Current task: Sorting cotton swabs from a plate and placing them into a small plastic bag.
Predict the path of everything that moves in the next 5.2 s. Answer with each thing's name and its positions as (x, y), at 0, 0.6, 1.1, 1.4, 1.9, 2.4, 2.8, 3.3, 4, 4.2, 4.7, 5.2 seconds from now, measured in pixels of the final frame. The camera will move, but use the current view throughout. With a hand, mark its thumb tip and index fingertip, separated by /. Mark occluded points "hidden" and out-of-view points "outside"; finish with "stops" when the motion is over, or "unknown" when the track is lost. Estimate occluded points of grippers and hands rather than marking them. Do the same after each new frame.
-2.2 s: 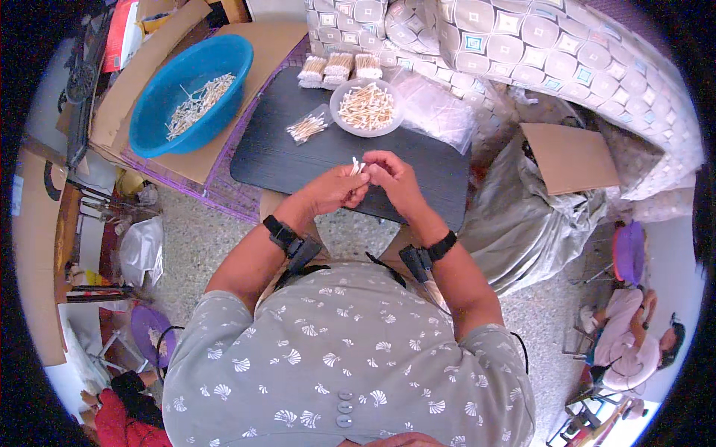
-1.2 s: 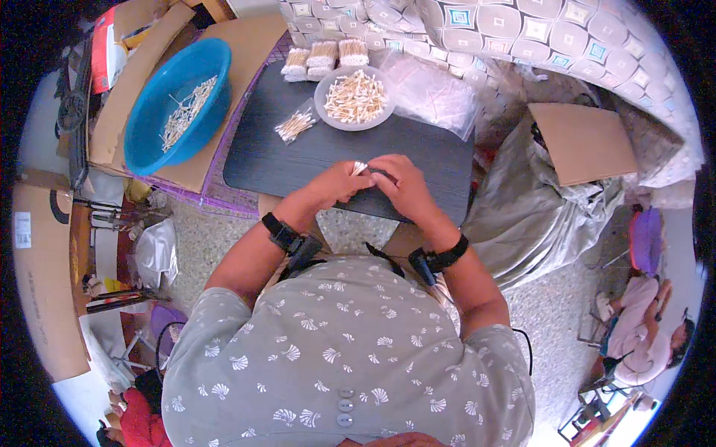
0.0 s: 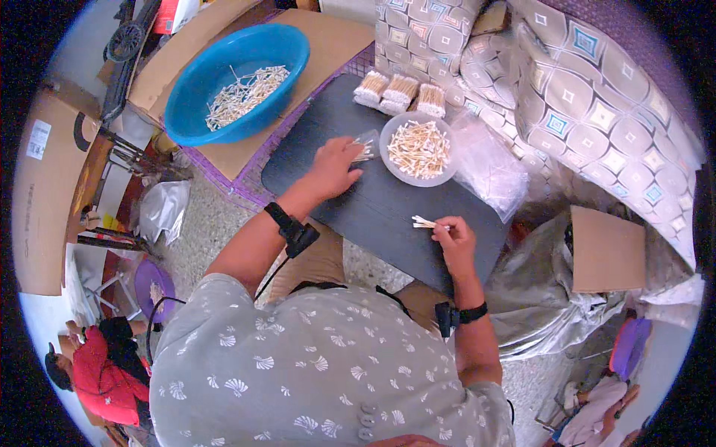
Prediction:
small clear plastic bag of cotton swabs: (362, 149) (382, 205) (369, 213) (370, 212) (369, 210) (376, 214) (386, 219) (392, 225) (377, 211) (377, 204) (359, 151) (367, 112)
small bunch of cotton swabs: (428, 223) (423, 219) (423, 218) (424, 216) (423, 215) (420, 204) (414, 214) (407, 218) hidden hidden hidden hidden
left hand: (358, 172)/(361, 146) (366, 215)/(377, 202) (388, 196)/(391, 194) (383, 196)/(383, 194) (384, 193)/(384, 191) (382, 202)/(385, 200) (390, 205)/(394, 201) (395, 215)/(401, 209) (372, 200)/(373, 197) (373, 194)/(373, 190) (356, 139)/(355, 136) (366, 95)/(368, 95)
right hand: (438, 226)/(439, 225) (432, 224)/(434, 222) (432, 222)/(436, 219) (432, 222)/(435, 219) (431, 221)/(434, 217) (429, 214)/(432, 211) (425, 221)/(429, 218) (412, 223)/(412, 218) (422, 219)/(425, 206) (432, 214)/(434, 204) (430, 200)/(440, 184) (424, 194)/(439, 173)

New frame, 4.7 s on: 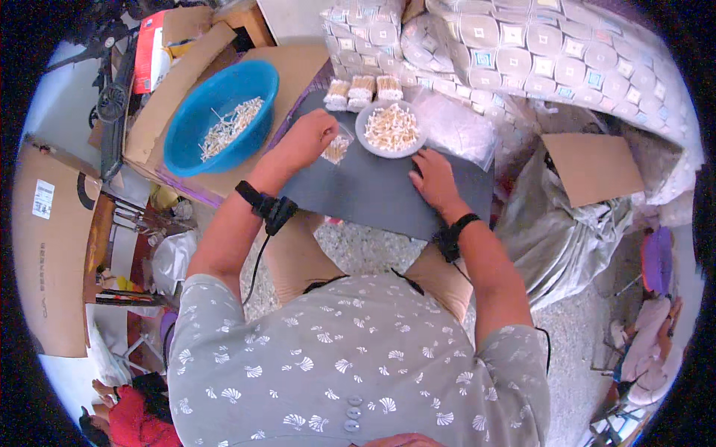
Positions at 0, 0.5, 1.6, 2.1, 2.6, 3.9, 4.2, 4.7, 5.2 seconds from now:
small clear plastic bag of cotton swabs: (337, 145) (336, 117) stops
small bunch of cotton swabs: hidden hidden hidden hidden hidden (367, 152) (384, 169) (389, 171) (400, 171)
left hand: (331, 135)/(329, 133) (331, 102)/(332, 102) (371, 113)/(376, 104) (387, 118)/(391, 117) (381, 119)/(380, 117) (358, 144)/(362, 150) (365, 163)/(372, 167) (374, 165)/(379, 168) (398, 174)/(402, 177)
right hand: (412, 172)/(416, 156) (406, 170)/(412, 148) (410, 166)/(413, 148) (411, 167)/(415, 147) (413, 163)/(416, 147) (412, 165)/(414, 148) (418, 163)/(420, 154) (406, 172)/(403, 168) (404, 184)/(407, 182)

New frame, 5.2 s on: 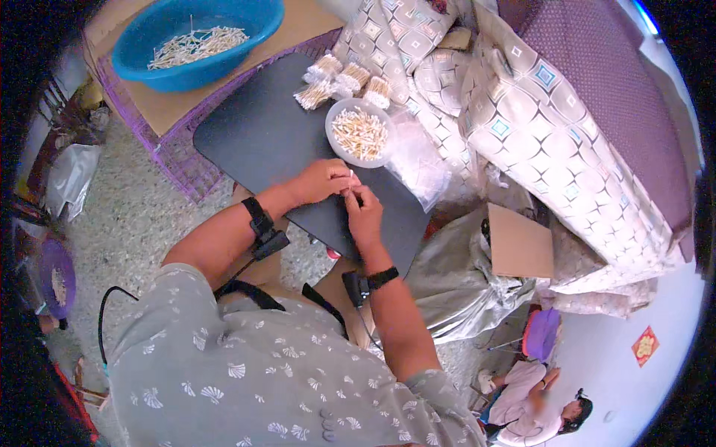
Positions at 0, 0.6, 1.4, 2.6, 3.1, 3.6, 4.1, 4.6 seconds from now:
small bunch of cotton swabs: (351, 179) (402, 179) (348, 57) (356, 83) (356, 86) (346, 56) (344, 57) (358, 79)
single cotton swab: hidden hidden hidden (382, 94) (384, 92) (354, 71) hidden hidden
left hand: (351, 182)/(351, 185) (407, 185)/(410, 198) (360, 56)/(373, 62) (376, 88)/(383, 89) (376, 92)/(379, 94) (350, 54)/(364, 65) (350, 61)/(364, 51) (370, 80)/(381, 81)
right hand: (348, 193)/(351, 191) (405, 143)/(406, 138) (382, 132)/(383, 130) (395, 106)/(402, 104) (398, 101)/(402, 100) (369, 128)/(375, 121) (356, 151)/(360, 141) (387, 112)/(384, 116)

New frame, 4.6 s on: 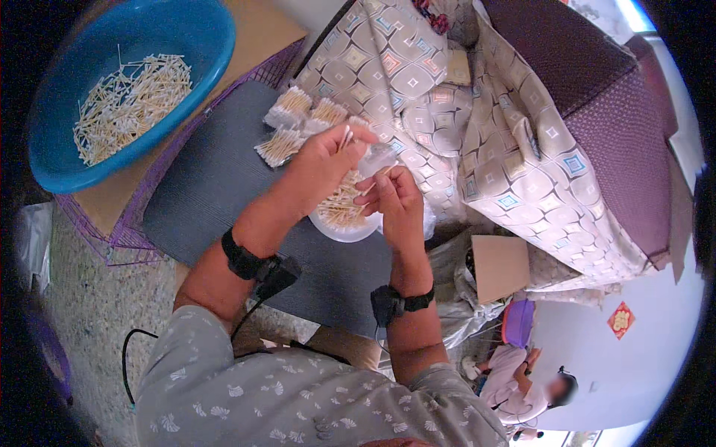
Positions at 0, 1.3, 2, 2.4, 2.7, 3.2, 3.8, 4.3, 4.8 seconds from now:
small bunch of cotton swabs: (346, 140) (358, 144) (327, 123) (307, 110) (302, 103) (299, 104) (362, 154) (348, 147) (359, 165)
single cotton swab: (375, 183) (403, 171) (348, 144) hidden hidden hidden hidden hidden hidden
single cotton swab: hidden hidden hidden hidden hidden hidden (380, 187) (379, 170) (404, 176)
left hand: (363, 144)/(375, 142) (371, 153)/(373, 165) (346, 125)/(354, 140) (316, 106)/(333, 107) (317, 105)/(333, 98) (316, 105)/(328, 99) (373, 161)/(379, 157) (373, 155)/(382, 160) (377, 177)/(373, 181)
right hand: (380, 176)/(375, 179) (396, 172)/(396, 170) (388, 199)/(399, 185) (371, 214)/(387, 197) (372, 207)/(379, 191) (353, 181)/(350, 166) (362, 184)/(366, 175) (383, 184)/(371, 184) (403, 174)/(404, 172)

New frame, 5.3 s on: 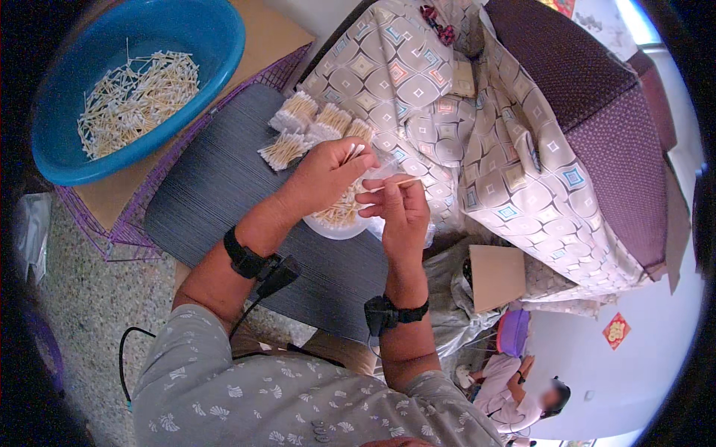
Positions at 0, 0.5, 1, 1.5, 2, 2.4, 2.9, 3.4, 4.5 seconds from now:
small bunch of cotton swabs: (352, 152) (352, 152) (321, 123) (318, 114) (326, 122) (338, 135) (356, 164) (353, 159) (345, 149)
single cotton swab: (396, 184) (366, 174) (334, 134) hidden hidden hidden hidden hidden hidden
left hand: (368, 160)/(370, 170) (370, 163)/(369, 172) (328, 108)/(347, 128) (326, 112)/(344, 119) (341, 122)/(352, 126) (355, 138)/(363, 139) (368, 178)/(360, 177) (364, 170)/(357, 168) (365, 163)/(362, 163)
right hand: (389, 183)/(383, 181) (364, 186)/(364, 185) (350, 175)/(353, 163) (330, 169)/(335, 161) (374, 175)/(374, 170) (388, 178)/(387, 172) (389, 178)/(384, 172) (390, 176)/(388, 167) (364, 185)/(363, 182)

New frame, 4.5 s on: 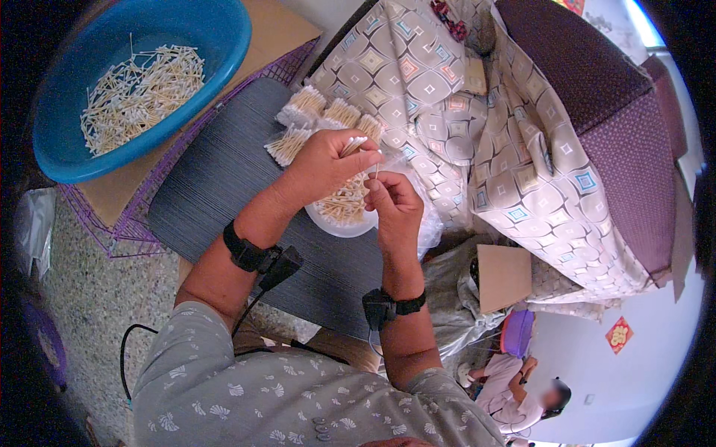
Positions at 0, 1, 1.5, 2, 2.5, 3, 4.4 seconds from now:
small bunch of cotton swabs: (354, 145) (370, 168) (372, 168) (361, 147) (357, 132) stops
single cotton swab: (376, 171) (400, 174) (386, 174) (376, 149) hidden hidden hidden
left hand: (374, 160)/(371, 160) (380, 178)/(372, 187) (381, 178)/(375, 189) (373, 157)/(378, 162) (366, 140)/(381, 124) (359, 140)/(375, 125) (361, 142)/(379, 131)
right hand: (372, 182)/(372, 179) (404, 176)/(411, 167) (392, 177)/(392, 165) (376, 181)/(380, 167) (338, 206)/(342, 187) (342, 203)/(344, 192) (329, 199)/(332, 189)

